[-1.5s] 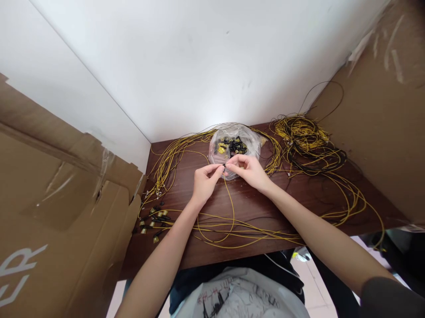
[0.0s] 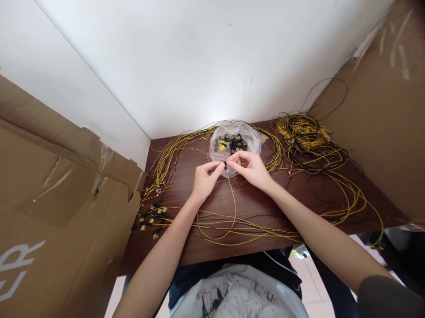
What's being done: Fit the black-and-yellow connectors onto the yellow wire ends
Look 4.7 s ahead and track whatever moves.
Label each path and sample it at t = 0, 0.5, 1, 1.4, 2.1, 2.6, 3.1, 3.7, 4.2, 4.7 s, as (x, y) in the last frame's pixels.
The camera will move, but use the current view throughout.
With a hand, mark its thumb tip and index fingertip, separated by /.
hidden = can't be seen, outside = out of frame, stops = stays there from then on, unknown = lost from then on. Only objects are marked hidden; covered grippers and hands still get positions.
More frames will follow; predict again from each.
left hand: (226, 165)/(229, 167) (227, 167)/(229, 167) (227, 166)/(227, 165) (226, 166)/(226, 166) (225, 166)/(226, 165) (226, 167)/(225, 165) (226, 168)/(225, 169) (226, 170)/(225, 172) (227, 172)/(225, 176) (227, 171)/(226, 176)
right hand: (228, 163)/(228, 164) (228, 165)/(228, 167) (234, 163)/(233, 159) (234, 163)/(239, 161) (231, 160)/(230, 158) (227, 166)/(228, 161) (227, 166)/(224, 165) (227, 168)/(223, 168) stops

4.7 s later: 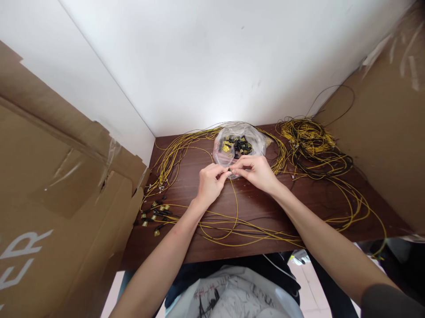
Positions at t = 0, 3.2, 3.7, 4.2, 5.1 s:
black-and-yellow connector: (229, 170) (231, 165) (230, 165) (229, 163) (224, 159)
left hand: (231, 172)/(230, 177) (232, 170)/(233, 163) (232, 170)/(234, 163) (228, 167)/(233, 161) (225, 165)/(225, 159)

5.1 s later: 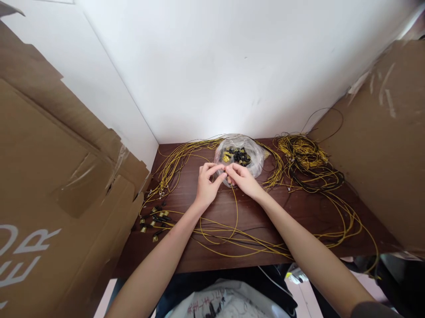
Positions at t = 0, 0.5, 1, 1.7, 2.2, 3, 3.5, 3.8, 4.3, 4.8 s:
black-and-yellow connector: (224, 169) hidden hidden (226, 170) (225, 169) (226, 168) (226, 171) (226, 172) (225, 169) (213, 175)
left hand: (225, 174)/(226, 168) (228, 176)/(230, 171) (229, 176)/(231, 175) (225, 174)/(226, 171) (226, 174)/(221, 169) (225, 173)/(228, 166) (226, 175)/(228, 170) (227, 177)/(228, 172) (225, 172)/(226, 166) (244, 196)/(262, 191)

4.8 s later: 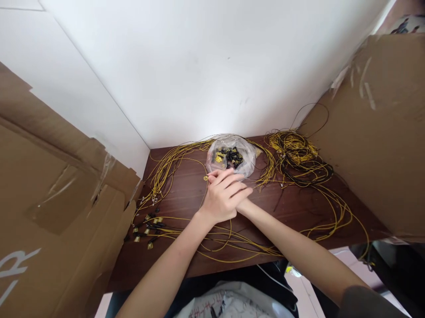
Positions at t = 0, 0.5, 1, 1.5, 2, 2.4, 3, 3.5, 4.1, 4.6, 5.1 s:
yellow wire: (230, 231) (229, 230) (229, 224) (230, 223) (236, 219) (238, 217) (240, 215) (243, 214) stops
black-and-yellow connector: (206, 178) (204, 178) (216, 167) (215, 168) (229, 159) (227, 158) hidden hidden hidden hidden hidden
left hand: (237, 197)/(254, 191) (236, 197)/(250, 190) (214, 173)/(216, 167) (214, 173)/(213, 175) (216, 176)/(214, 178) (197, 175)/(206, 189) (200, 171)/(208, 187) (204, 171)/(211, 184) (210, 174)/(214, 188) stops
right hand: (216, 176)/(216, 172) (218, 177)/(215, 176) (217, 168)/(215, 169) (217, 169)/(215, 167) (229, 159)/(227, 158) (229, 160)/(226, 160) (226, 164)/(222, 164) (232, 162)/(223, 161) (226, 166)/(217, 165) (226, 166)/(220, 167) (226, 166)/(220, 168)

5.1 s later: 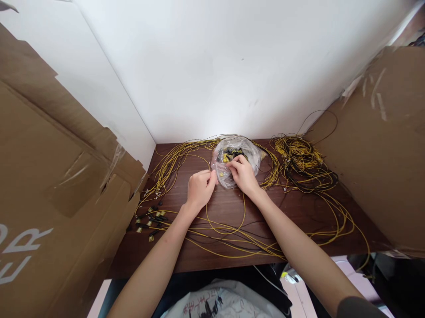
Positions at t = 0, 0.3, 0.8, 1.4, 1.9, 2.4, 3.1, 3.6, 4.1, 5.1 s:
yellow wire: (244, 216) (245, 218) (236, 221) (228, 221) stops
left hand: (216, 172)/(218, 185) (215, 171)/(219, 175) (220, 175)/(223, 171) (217, 172)/(217, 170) (218, 174)/(220, 172) (218, 173)/(219, 172) (217, 174)/(220, 170) (216, 175)/(219, 170) (216, 176)/(219, 169) (217, 173)/(219, 164)
right hand: (231, 166)/(224, 167) (225, 169)/(223, 165) (223, 172)/(221, 165) (222, 172)/(223, 167) (220, 175)/(221, 170) (219, 175)/(221, 171) (220, 175)/(222, 170) (220, 174)/(220, 171) stops

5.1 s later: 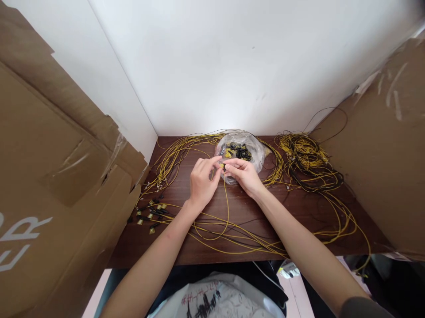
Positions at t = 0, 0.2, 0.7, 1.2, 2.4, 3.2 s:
left hand: (220, 168)/(223, 159) (220, 169)/(223, 159) (217, 169)/(222, 157) (223, 170)/(225, 164) (225, 171)/(227, 167) (223, 168)/(224, 163)

